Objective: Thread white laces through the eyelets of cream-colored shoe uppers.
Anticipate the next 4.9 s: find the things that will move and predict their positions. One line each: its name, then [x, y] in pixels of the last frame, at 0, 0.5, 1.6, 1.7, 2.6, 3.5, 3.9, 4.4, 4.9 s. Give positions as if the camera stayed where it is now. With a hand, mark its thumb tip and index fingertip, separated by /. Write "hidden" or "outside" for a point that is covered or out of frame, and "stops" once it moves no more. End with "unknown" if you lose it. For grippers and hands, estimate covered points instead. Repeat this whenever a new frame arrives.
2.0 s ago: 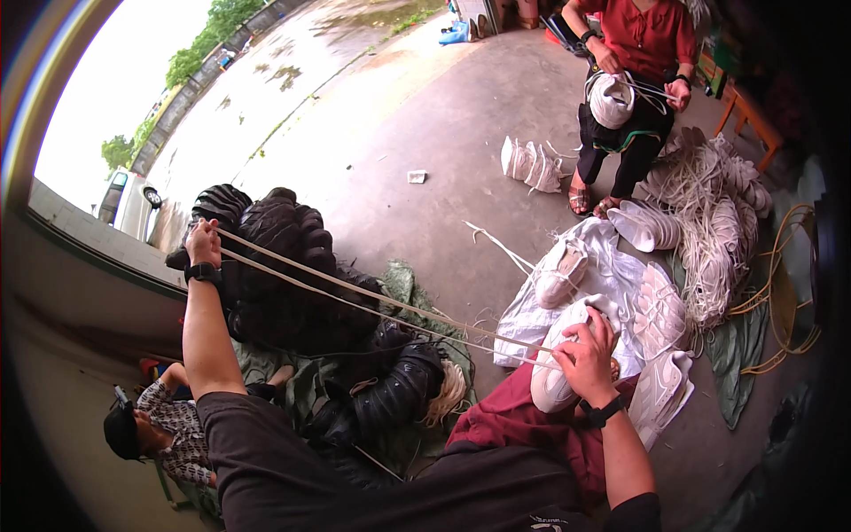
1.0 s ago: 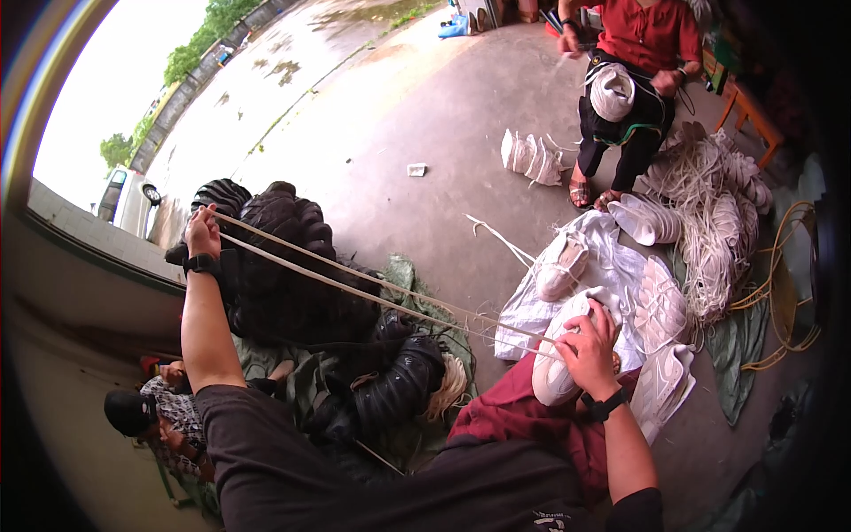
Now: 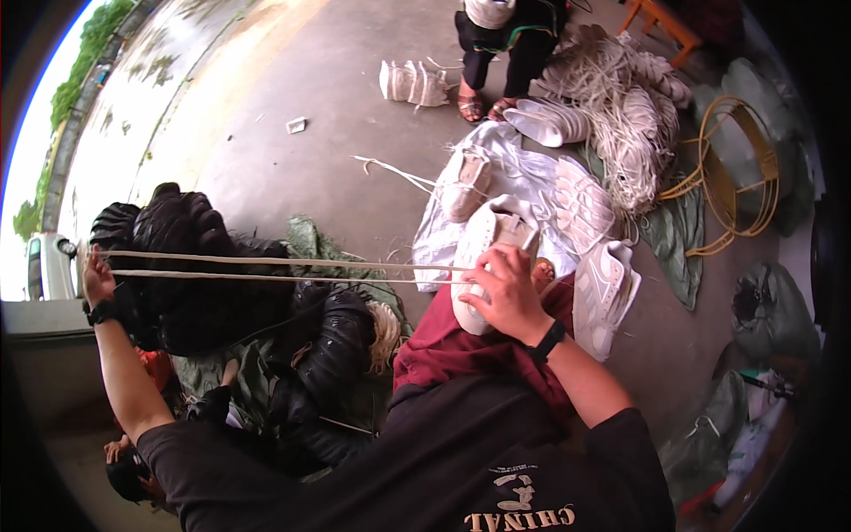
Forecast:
cream shoe upper: [489, 259] [508, 260] stops
white shoelace: [299, 270] [438, 270] [498, 290] [506, 301] [528, 351] [549, 340] [563, 352] [552, 353] [600, 492]
left hand: [97, 245]/[101, 238] [111, 254]/[113, 247] [112, 289]/[118, 282] [110, 292]/[116, 282] unknown
right hand: [472, 294]/[476, 277] [518, 332]/[528, 320] [622, 381]/[606, 386] [665, 380]/[652, 381] [702, 443]/[705, 437] [705, 460]/[709, 455] [703, 469]/[705, 465] [704, 471]/[706, 465] [720, 465]/[724, 455]

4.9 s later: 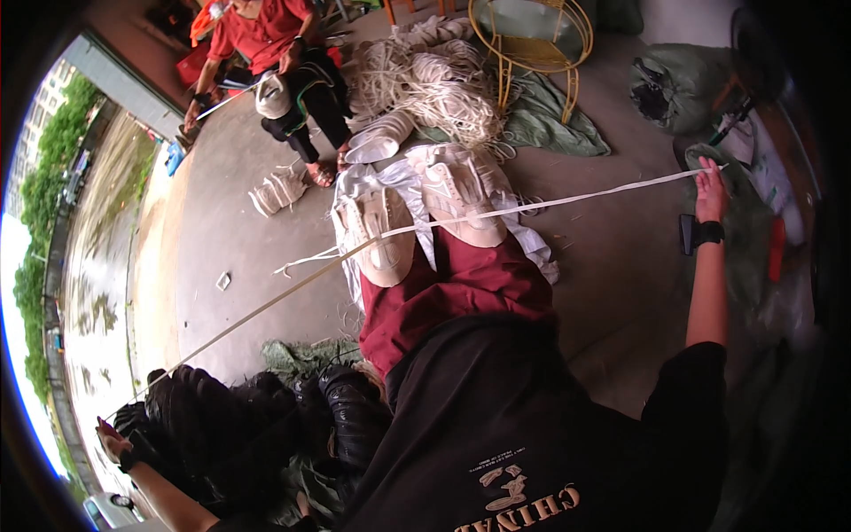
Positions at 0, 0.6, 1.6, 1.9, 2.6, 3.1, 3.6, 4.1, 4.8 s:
white shoelace: [378, 238] [352, 245] [336, 207] [342, 191] [361, 169] [370, 163] [368, 165] [364, 168] [360, 170]
left hand: [99, 425]/[100, 414] [90, 361]/[89, 347] [344, 229]/[343, 225] [352, 206]/[351, 204] [369, 183]/[374, 178] [371, 178]/[376, 172] [370, 179]/[379, 172] [369, 180]/[377, 174] [364, 181]/[373, 176]
right hand: [718, 163]/[711, 154] [707, 104]/[694, 85] [368, 218]/[360, 213] [369, 203]/[360, 195] [385, 184]/[377, 178] stops

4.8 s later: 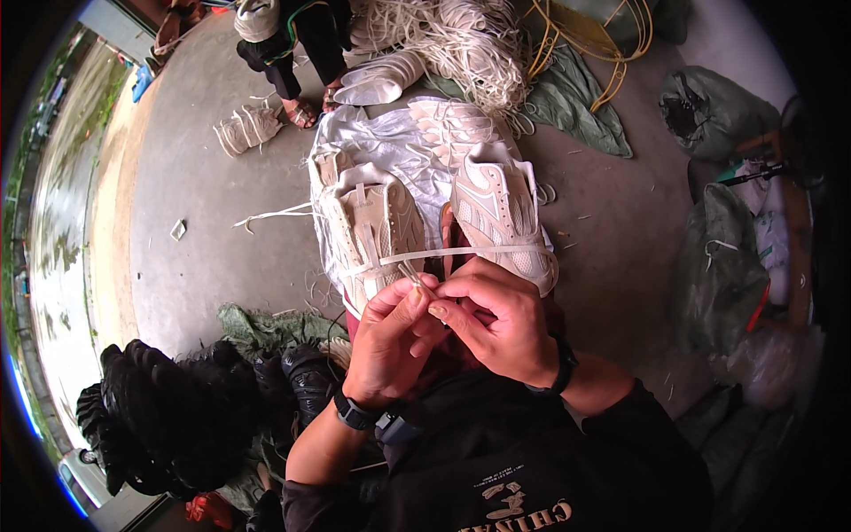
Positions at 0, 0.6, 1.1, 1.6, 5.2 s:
cream shoe upper: [375, 234] [375, 234] [375, 234] [375, 234] [385, 279]
white shoelace: [406, 255] [409, 252] [418, 247] [430, 244] hidden

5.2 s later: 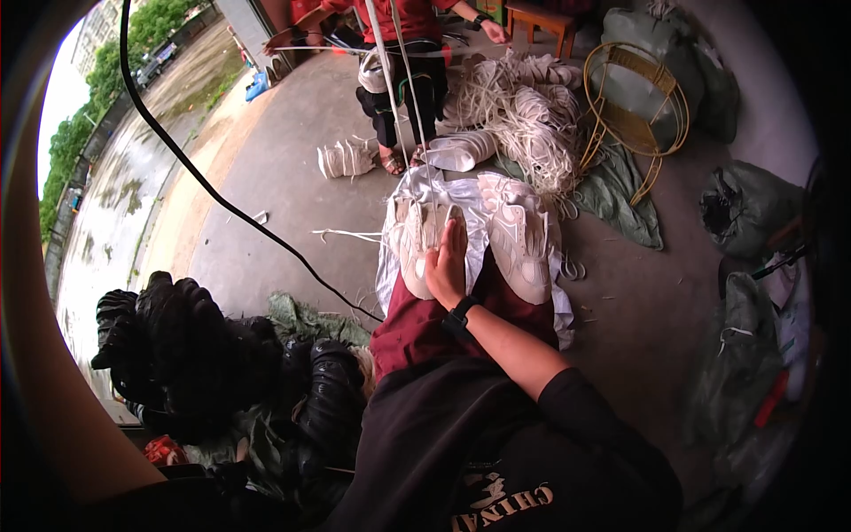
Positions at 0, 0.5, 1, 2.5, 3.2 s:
cream shoe upper: [425, 247] [423, 249] [430, 249] [445, 279] [440, 281]
right hand: [437, 247]/[458, 216] [434, 252]/[457, 215] [441, 259]/[463, 218] [452, 279]/[480, 240] [450, 279]/[478, 240]

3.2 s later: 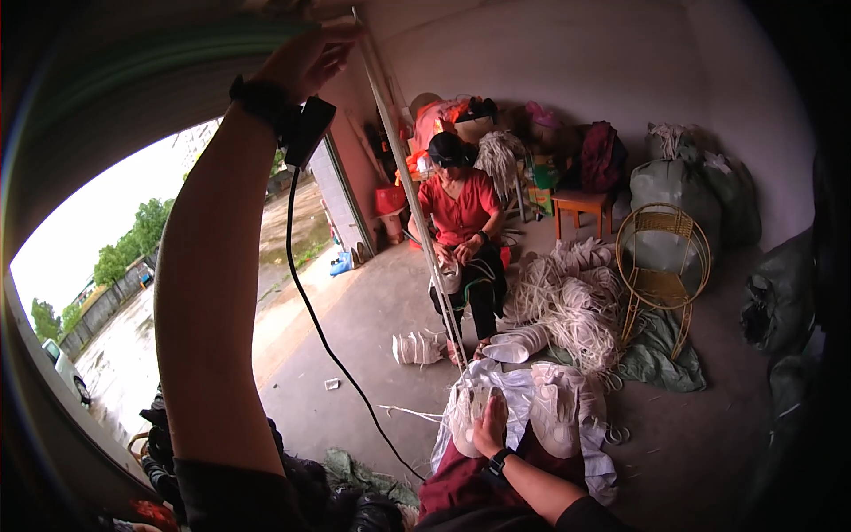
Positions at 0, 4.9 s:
white shoelace: [419, 223] [457, 378]
left hand: [362, 25]/[367, 24] [450, 342]/[457, 341]
right hand: [479, 418]/[498, 393] [480, 387]/[481, 374]

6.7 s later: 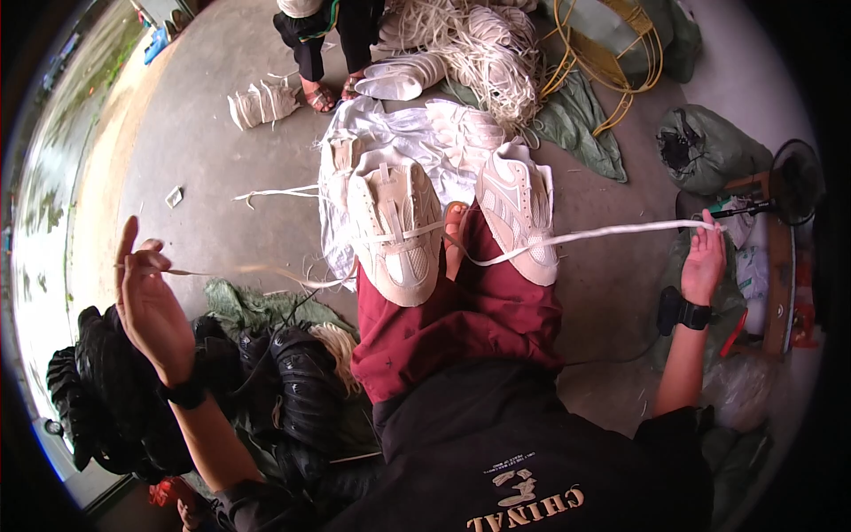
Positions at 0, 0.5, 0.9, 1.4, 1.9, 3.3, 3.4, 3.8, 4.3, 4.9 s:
cream shoe upper: [398, 229] [396, 224] [396, 224] [394, 226] [395, 224] [404, 213] [404, 213] [406, 212] [400, 223] [398, 224]
white shoelace: [404, 235] [427, 221] [442, 213] [448, 207] [449, 206] [479, 224] [480, 224] [483, 225] [473, 214] [458, 214]
left hand: [132, 255]/[140, 216] [402, 203]/[415, 191] [428, 190]/[431, 189] [441, 192]/[426, 212] [446, 188]/[435, 209] [454, 192]/[445, 213] stops
right hand: [720, 223]/[718, 212] [623, 194]/[611, 195] [469, 196]/[461, 205] [466, 184]/[460, 194] [479, 199]/[476, 201] [428, 283]/[427, 284] [431, 284]/[429, 282] [435, 281]/[431, 281] [476, 241]/[476, 240] [479, 219]/[479, 219]

